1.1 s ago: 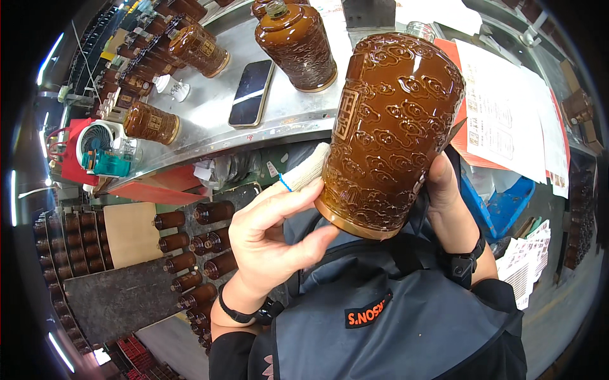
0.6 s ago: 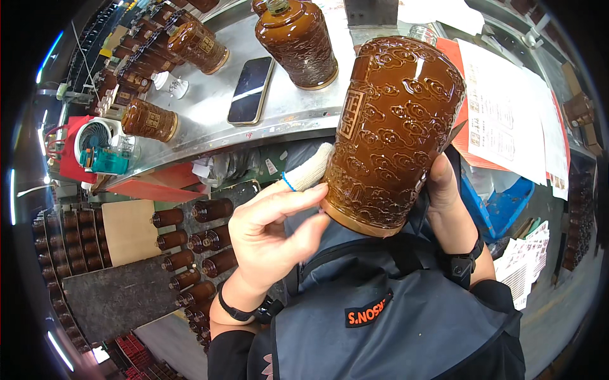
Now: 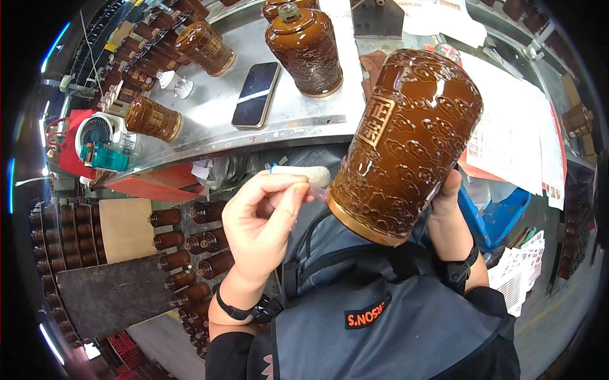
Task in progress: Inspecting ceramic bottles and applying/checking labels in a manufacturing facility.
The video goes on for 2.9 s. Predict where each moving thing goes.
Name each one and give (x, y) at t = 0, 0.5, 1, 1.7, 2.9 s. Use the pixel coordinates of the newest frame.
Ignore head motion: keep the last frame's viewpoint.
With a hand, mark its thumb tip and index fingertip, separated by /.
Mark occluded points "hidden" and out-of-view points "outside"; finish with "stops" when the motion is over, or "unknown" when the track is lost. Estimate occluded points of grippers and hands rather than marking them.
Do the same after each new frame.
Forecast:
brown embossed ceramic bottle: (405, 147) (424, 120) (400, 107) (400, 112) (363, 127)
translucent pink film strip: (321, 194) (280, 210) (241, 225) (253, 209) hidden
pointed metal blade tool: hidden hidden (459, 126) (460, 130) (423, 146)
left hand: (299, 190)/(304, 181) (339, 251)/(339, 246) (118, 275)/(118, 266) (248, 233)/(250, 221) (322, 174)/(305, 125)
right hand: (452, 177)/(390, 128) (462, 152)/(399, 96) (436, 135)/(399, 106) (426, 142)/(400, 102) (367, 177)/(361, 113)

